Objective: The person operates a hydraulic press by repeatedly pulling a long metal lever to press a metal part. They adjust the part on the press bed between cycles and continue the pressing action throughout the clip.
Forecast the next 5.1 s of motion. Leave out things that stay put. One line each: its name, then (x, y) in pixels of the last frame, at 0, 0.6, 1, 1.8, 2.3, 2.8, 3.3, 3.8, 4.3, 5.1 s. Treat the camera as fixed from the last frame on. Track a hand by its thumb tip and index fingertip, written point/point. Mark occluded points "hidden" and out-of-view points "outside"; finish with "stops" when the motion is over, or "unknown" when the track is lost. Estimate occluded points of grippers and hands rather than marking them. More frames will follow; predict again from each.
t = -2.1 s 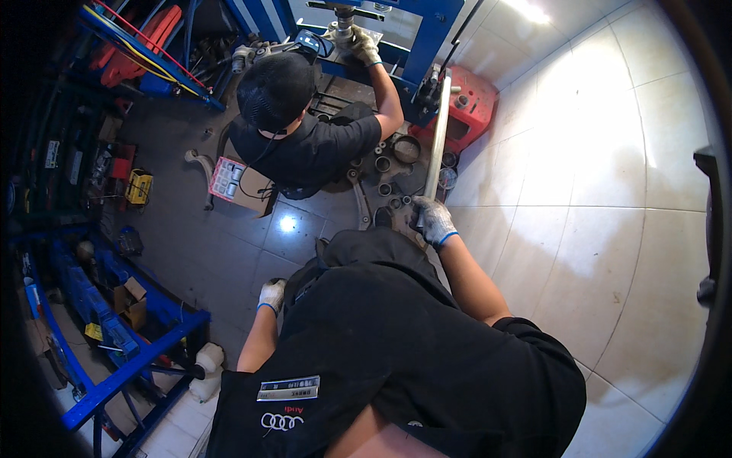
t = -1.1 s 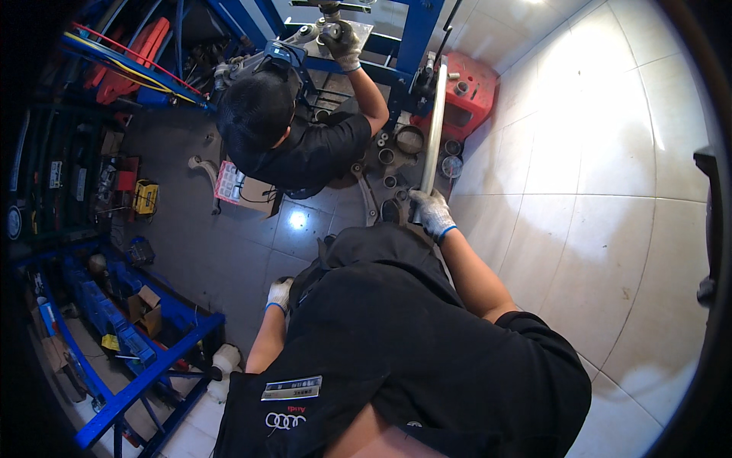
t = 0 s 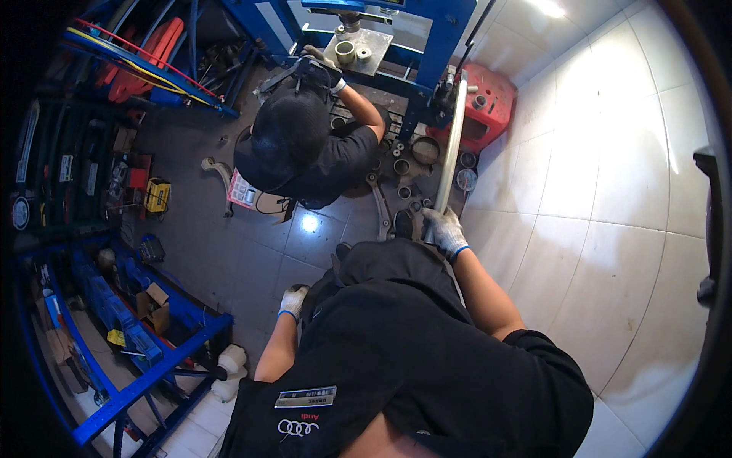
left hand: (306, 287)/(307, 288) (310, 282)/(311, 283) (318, 289)/(319, 289) (309, 280)/(313, 282) (301, 275)/(305, 280) (223, 241)/(227, 231) (422, 268)/(424, 242) (425, 272)/(427, 249) (411, 276)/(421, 250) (338, 268)/(344, 260)
right hand: (426, 210)/(430, 210) (431, 204)/(434, 207) (459, 192)/(445, 200) (450, 232)/(449, 231) (493, 232)/(491, 236) (460, 246)/(462, 244) (307, 219)/(279, 246) (314, 208)/(280, 236) (349, 204)/(315, 210) (430, 208)/(438, 207)

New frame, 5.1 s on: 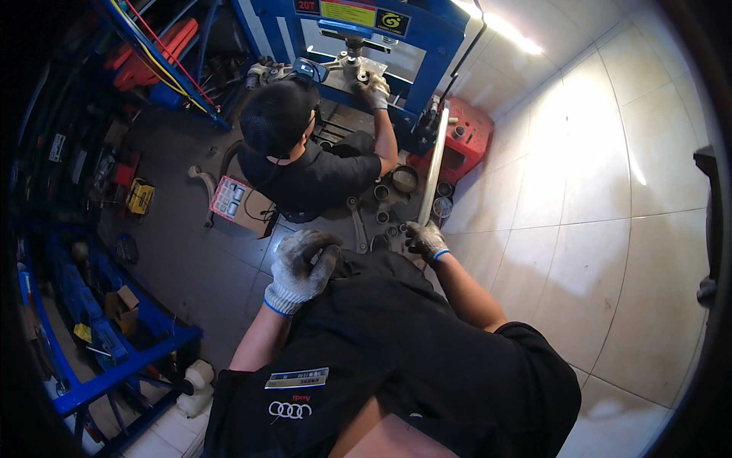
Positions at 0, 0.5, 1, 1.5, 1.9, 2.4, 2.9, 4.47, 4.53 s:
left hand: (329, 251)/(336, 243) (342, 256)/(348, 248) (343, 259)/(348, 249) (340, 255)/(344, 245) stops

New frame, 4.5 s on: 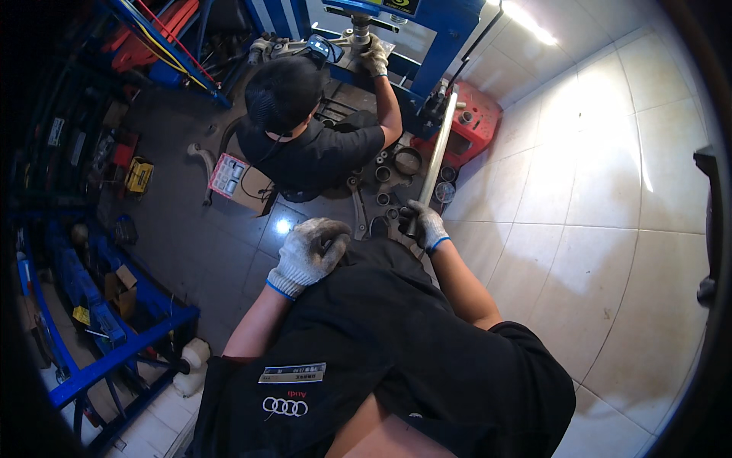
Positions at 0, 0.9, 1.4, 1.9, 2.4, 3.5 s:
left hand: (341, 241)/(345, 229) (342, 242)/(341, 234) (339, 240)/(339, 230) (332, 244)/(331, 237) (340, 242)/(339, 236) (430, 220)/(425, 231)
right hand: (409, 202)/(407, 205) (400, 216)/(401, 219) (397, 228)/(399, 224) (401, 210)/(396, 215) (416, 198)/(413, 199) (423, 132)/(426, 134)

